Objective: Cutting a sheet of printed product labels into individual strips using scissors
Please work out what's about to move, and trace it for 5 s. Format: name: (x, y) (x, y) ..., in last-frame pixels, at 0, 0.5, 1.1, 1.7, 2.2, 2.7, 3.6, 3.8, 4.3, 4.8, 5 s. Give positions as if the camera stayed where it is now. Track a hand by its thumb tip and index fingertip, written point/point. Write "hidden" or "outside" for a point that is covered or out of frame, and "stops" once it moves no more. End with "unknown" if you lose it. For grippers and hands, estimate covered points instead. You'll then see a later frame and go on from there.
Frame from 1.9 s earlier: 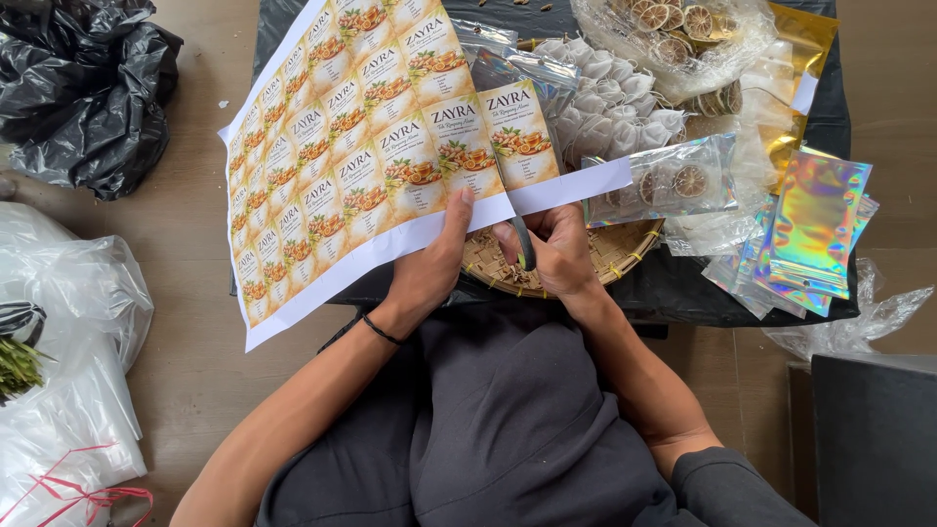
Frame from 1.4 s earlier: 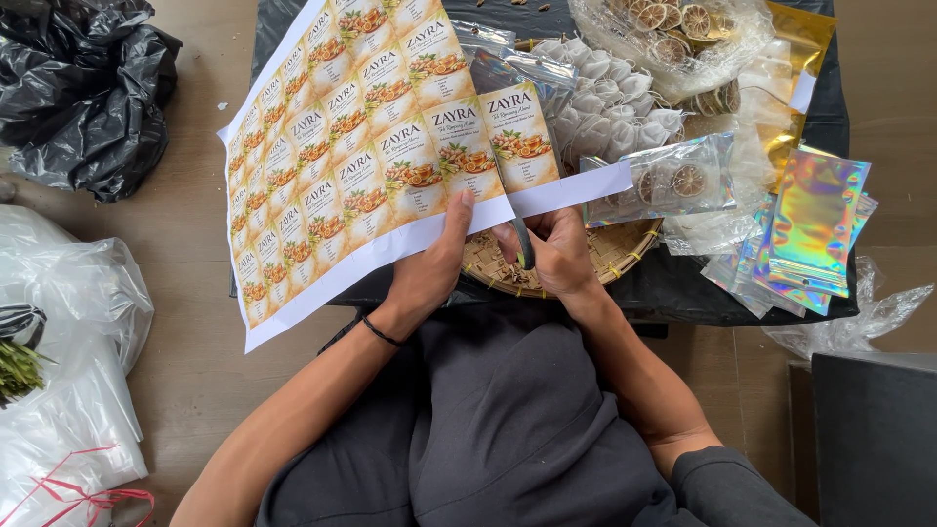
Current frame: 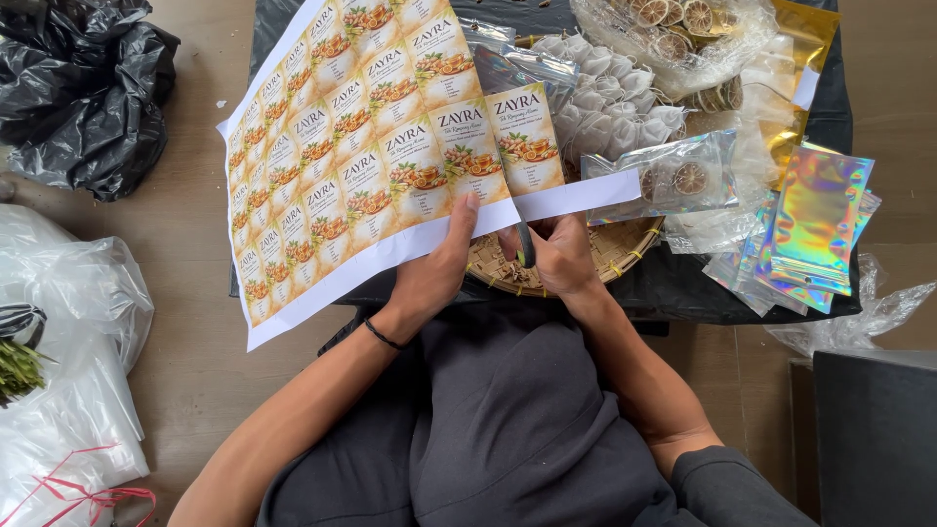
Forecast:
single ZAYRA label with white paper strip: (526, 145) (528, 147) (530, 151) (530, 152) (534, 157) (537, 158) (541, 162) stops
left hand: (475, 199)/(464, 171) (476, 203)/(466, 177) (478, 209)/(466, 183) (475, 216)/(468, 193) (481, 213)/(472, 188) (487, 227)/(475, 207) (492, 228)/(477, 202) (500, 222)/(478, 194) (499, 220)/(481, 191) (499, 222)/(482, 194) (500, 225)/(485, 199)
right hand: (493, 225)/(499, 236) (494, 223)/(500, 229) (499, 230)/(505, 226) (502, 226)/(506, 226) (498, 228)/(505, 203) (505, 223)/(512, 192) (513, 217)/(508, 197) (511, 207)/(506, 183) (511, 209)/(504, 183) (515, 207)/(508, 174) (516, 206)/(509, 171)

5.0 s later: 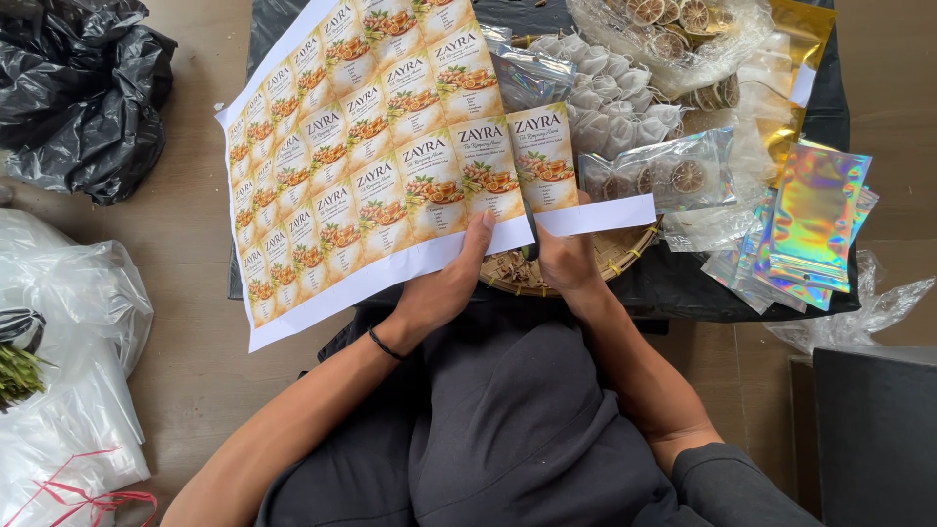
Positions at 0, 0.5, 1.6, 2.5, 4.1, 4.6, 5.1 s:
black and green scissors: (534, 237) (535, 230) (534, 223) (525, 207) (658, 192) (679, 190) (680, 188)
single ZAYRA label with white paper strip: (545, 164) (549, 162) (550, 161) (547, 162) (690, 147) (715, 148) (715, 147)
left hand: (499, 224)/(483, 198) (496, 231)/(484, 205) (497, 225)/(487, 200) (480, 219)/(474, 195) unknown
right hand: (514, 205)/(507, 170) (515, 203)/(517, 167) (509, 204)/(526, 169) (511, 209)/(523, 170) (638, 201)/(668, 152) (661, 199)/(703, 135) (661, 199)/(706, 137)

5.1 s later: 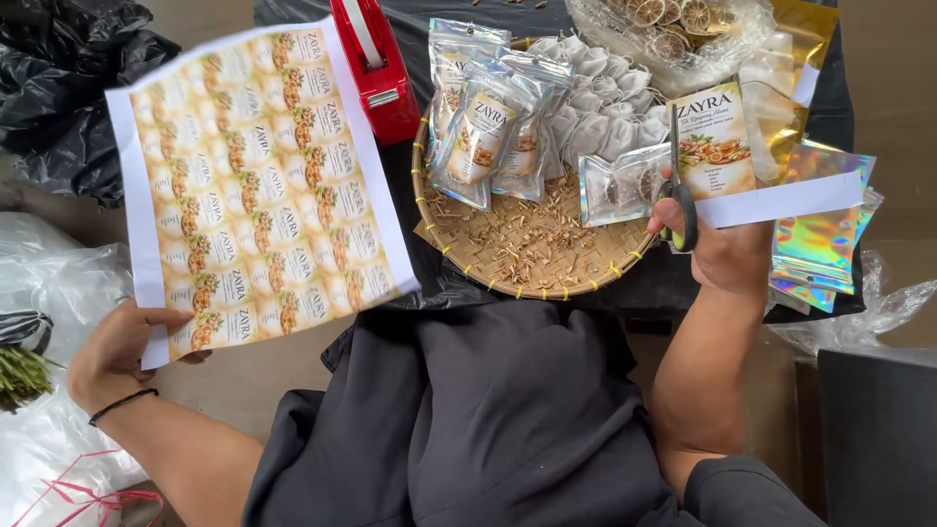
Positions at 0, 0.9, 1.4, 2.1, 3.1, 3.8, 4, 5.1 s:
black and green scissors: (679, 190) (663, 194) (589, 212) (575, 213) (574, 212) (581, 208) (580, 208) (540, 251)
single ZAYRA label with white paper strip: (714, 149) (697, 153) (609, 166) (595, 169) (595, 170) (603, 166) (602, 167) (547, 195)
red tape dispenser: (375, 66) (375, 66) (376, 69) (374, 76) (351, 78) (363, 76) (363, 74) (371, 73)
right hand: (660, 201)/(706, 140) (645, 204)/(666, 163) (592, 212)/(588, 183) (564, 227)/(568, 199) (563, 224)/(567, 199) (582, 212)/(574, 198) (583, 213)/(576, 192) (519, 244)/(535, 231)

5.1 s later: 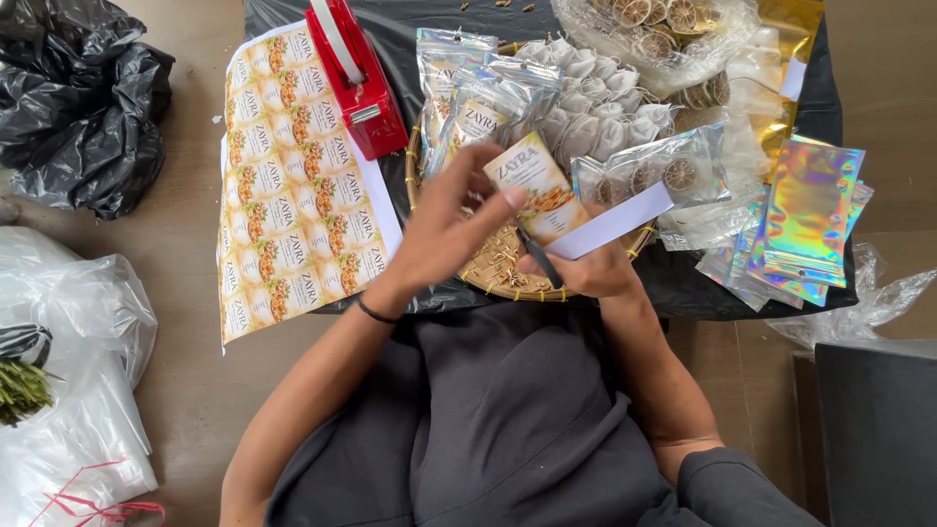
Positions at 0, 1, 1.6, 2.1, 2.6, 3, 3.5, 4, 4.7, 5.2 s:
black and green scissors: (533, 249) (533, 234) (570, 204) (578, 187) (585, 183) (585, 187) (577, 195) (565, 206) (519, 241) (519, 240)
single ZAYRA label with white paper strip: (537, 193) (434, 154) (488, 185) (484, 182) (494, 180) (496, 188) (483, 198) (451, 184) (436, 179) (438, 179)
left hand: (513, 188)/(508, 161) (408, 166)/(420, 161) (467, 186)/(469, 186) (470, 187)/(465, 192) (465, 186)/(460, 194) (510, 229)/(494, 188) (508, 220)/(487, 228) (472, 199)/(465, 207) (461, 196)/(446, 194) (466, 198)/(446, 195)
right hand: (511, 242)/(527, 229) (521, 257)/(513, 204) (546, 218)/(554, 182) (546, 200)/(566, 164) (554, 192)/(576, 159) (553, 199)/(577, 167) (545, 210)/(567, 175) (534, 223)/(545, 185) (506, 261)/(499, 230) (506, 262)/(498, 231)

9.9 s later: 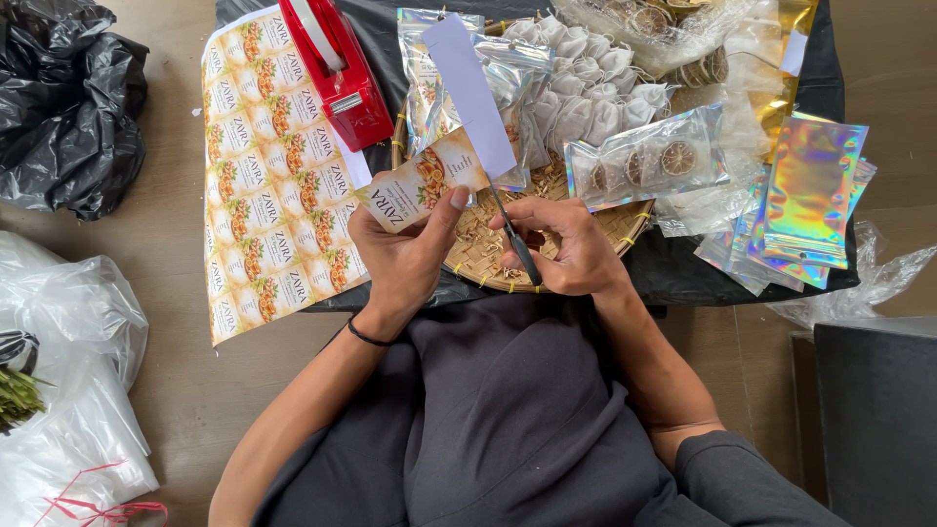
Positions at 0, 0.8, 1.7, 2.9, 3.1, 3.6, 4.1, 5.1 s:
single ZAYRA label with white paper strip: (429, 179) (432, 179) (436, 180) (442, 183) (442, 183) (446, 187) (449, 188) (455, 193)
left hand: (454, 192)/(434, 191) (459, 201)/(440, 201) (461, 203)/(440, 202) (469, 206)/(452, 204) (468, 206)/(454, 204) (472, 208)/(457, 205) (475, 204)/(457, 205) (482, 206)/(464, 204)

